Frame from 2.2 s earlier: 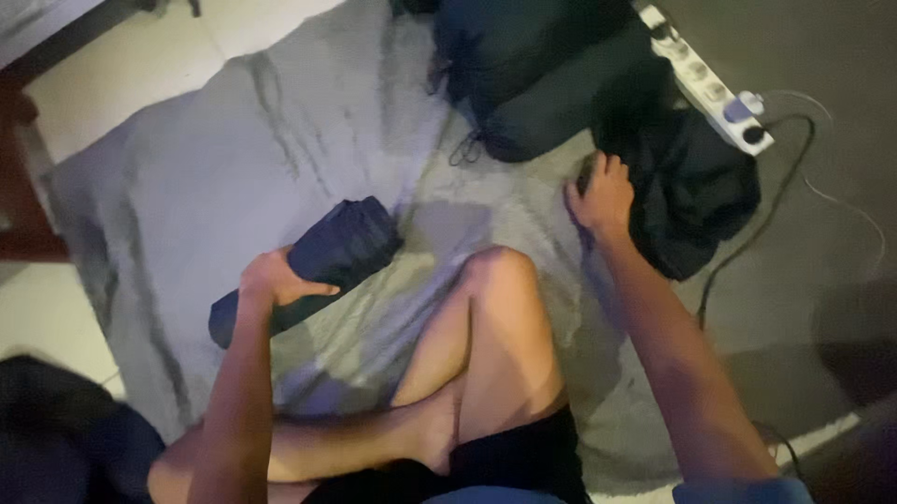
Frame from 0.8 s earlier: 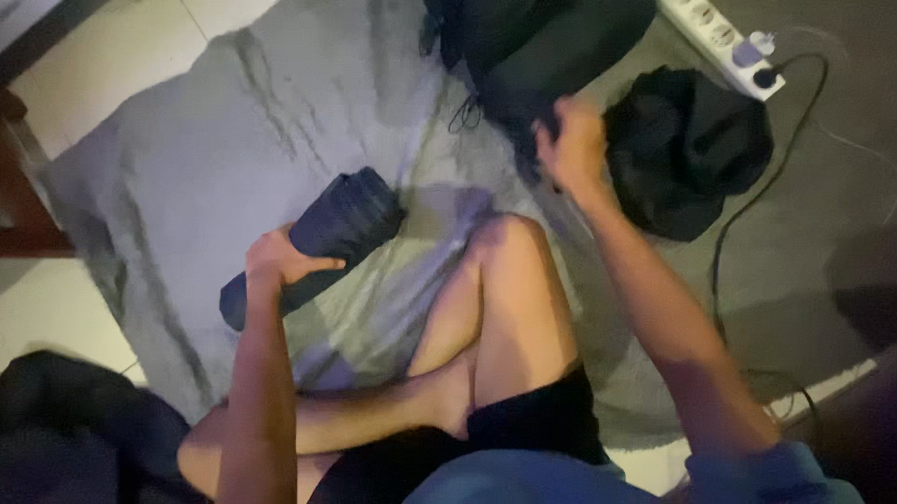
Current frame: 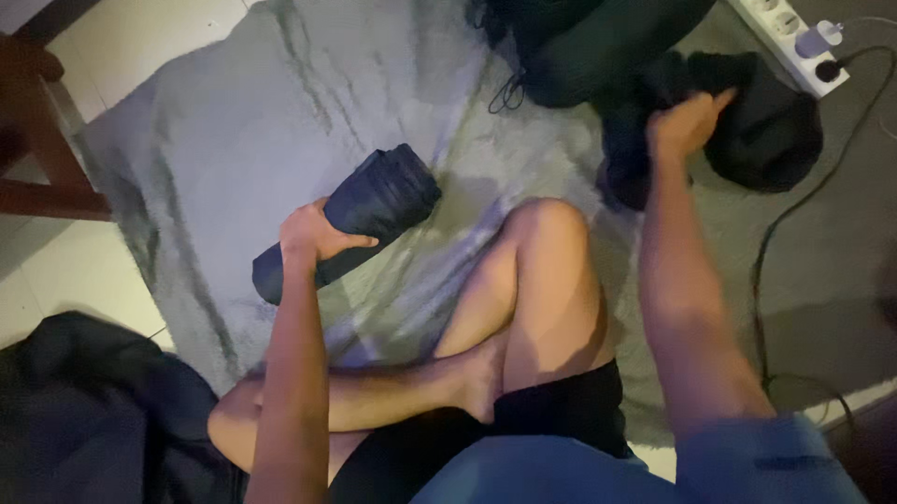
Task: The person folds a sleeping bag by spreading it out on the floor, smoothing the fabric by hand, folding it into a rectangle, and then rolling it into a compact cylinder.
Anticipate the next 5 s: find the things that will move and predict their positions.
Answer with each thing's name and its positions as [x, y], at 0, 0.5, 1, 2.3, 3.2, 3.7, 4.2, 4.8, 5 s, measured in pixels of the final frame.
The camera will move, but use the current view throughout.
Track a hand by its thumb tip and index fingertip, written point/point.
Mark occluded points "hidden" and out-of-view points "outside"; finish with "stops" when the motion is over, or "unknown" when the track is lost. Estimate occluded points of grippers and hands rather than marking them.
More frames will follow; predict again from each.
rolled dark navy sleeping bag: [353, 220] [353, 220] [367, 221] [370, 225] [420, 229] [426, 176] [422, 171] [347, 227] [333, 234]
dark drawstring stuff sack: [680, 91] [618, 117] hidden [281, 155] [281, 155] [286, 143] [264, 203] [272, 174] [260, 162]
crumpled pile of black sacks: [743, 126] [665, 157] [630, 148] stops
left hand: [377, 239]/[337, 208] [376, 241]/[324, 202] [389, 240]/[346, 239] [375, 247]/[361, 245] [411, 274]/[416, 250] [352, 205]/[327, 171] [296, 251]/[293, 256] [251, 139]/[234, 170] [267, 144]/[229, 169]
right hand: [665, 114]/[728, 93] [560, 122]/[584, 106] unknown

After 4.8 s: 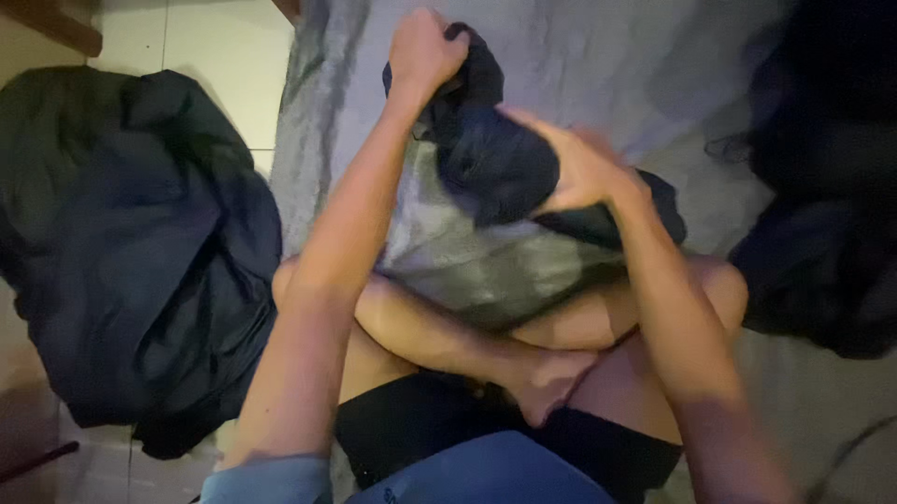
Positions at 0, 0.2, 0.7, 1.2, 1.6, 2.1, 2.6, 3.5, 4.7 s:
rolled dark navy sleeping bag: [540, 182] [520, 180] [534, 200] [524, 213] [524, 217] [521, 225] [521, 208] [517, 218] hidden
dark drawstring stuff sack: [460, 81] [476, 65] [480, 70] [485, 95] [505, 92] [500, 98] [504, 100] [511, 114] [535, 118]
left hand: [470, 37]/[436, 55] [496, 53]/[454, 54] [492, 103]/[490, 112] [502, 205]/[488, 185] [538, 290]/[501, 181] [539, 277]/[494, 189] [535, 243]/[496, 187] [505, 213]/[480, 207] [486, 199]/[487, 185]
right hand: [519, 214]/[506, 106] [495, 216]/[491, 83] [498, 137]/[556, 95] [521, 143]/[538, 138] [536, 148]/[550, 151] [553, 157]/[561, 155] [556, 195]/[549, 173] [541, 195]/[556, 201] [553, 184]/[554, 191]

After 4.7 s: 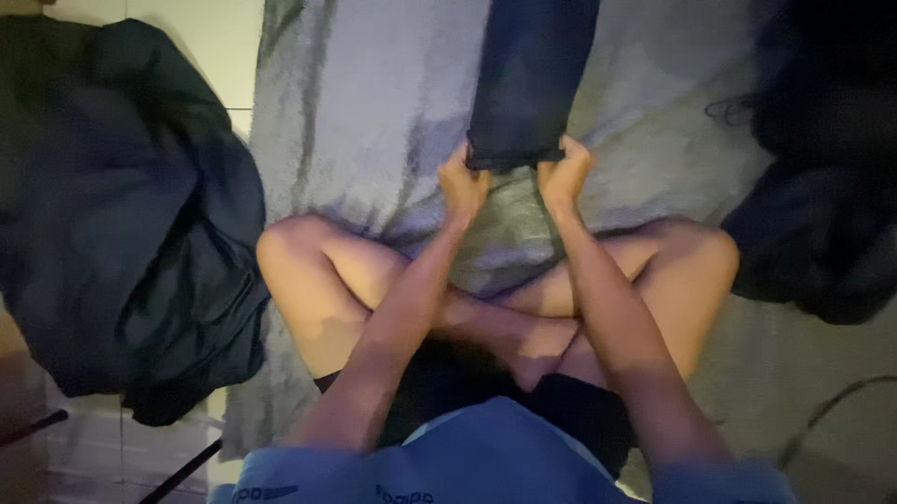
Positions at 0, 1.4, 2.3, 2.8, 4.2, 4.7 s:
rolled dark navy sleeping bag: hidden hidden [511, 165] [521, 164] [482, 174] [478, 146]
dark drawstring stuff sack: [533, 77] [524, 76] [529, 77] [538, 80] [510, 66] [543, 58]
left hand: [479, 165]/[480, 150] [470, 169]/[456, 127] [494, 162]/[480, 142] [493, 161]/[490, 141] [534, 192]/[434, 177] [487, 176]/[455, 161]
right hand: [549, 150]/[550, 157] [542, 164]/[546, 129] [525, 161]/[558, 97] [534, 156]/[556, 112] [523, 142]/[531, 143] [546, 124]/[548, 125]

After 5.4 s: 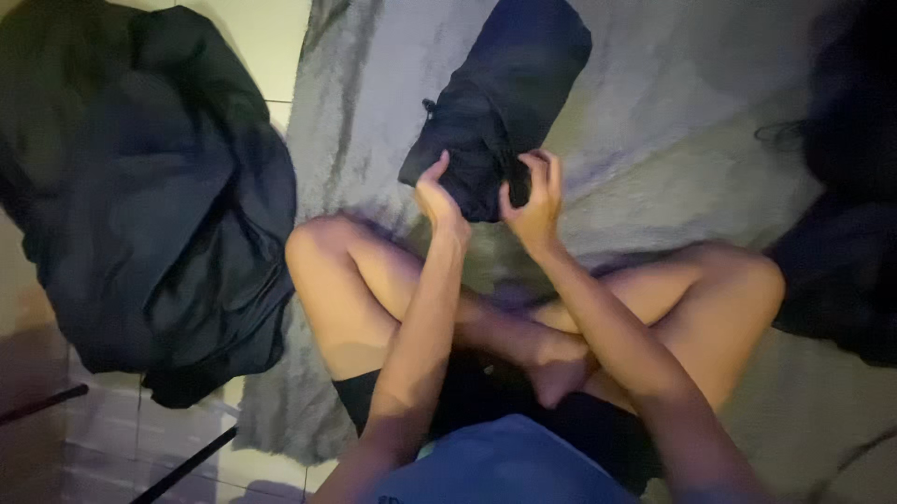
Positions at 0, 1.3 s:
dark drawstring stuff sack: [519, 84] [549, 72]
right hand: [506, 184]/[519, 156] [522, 117]/[521, 109]

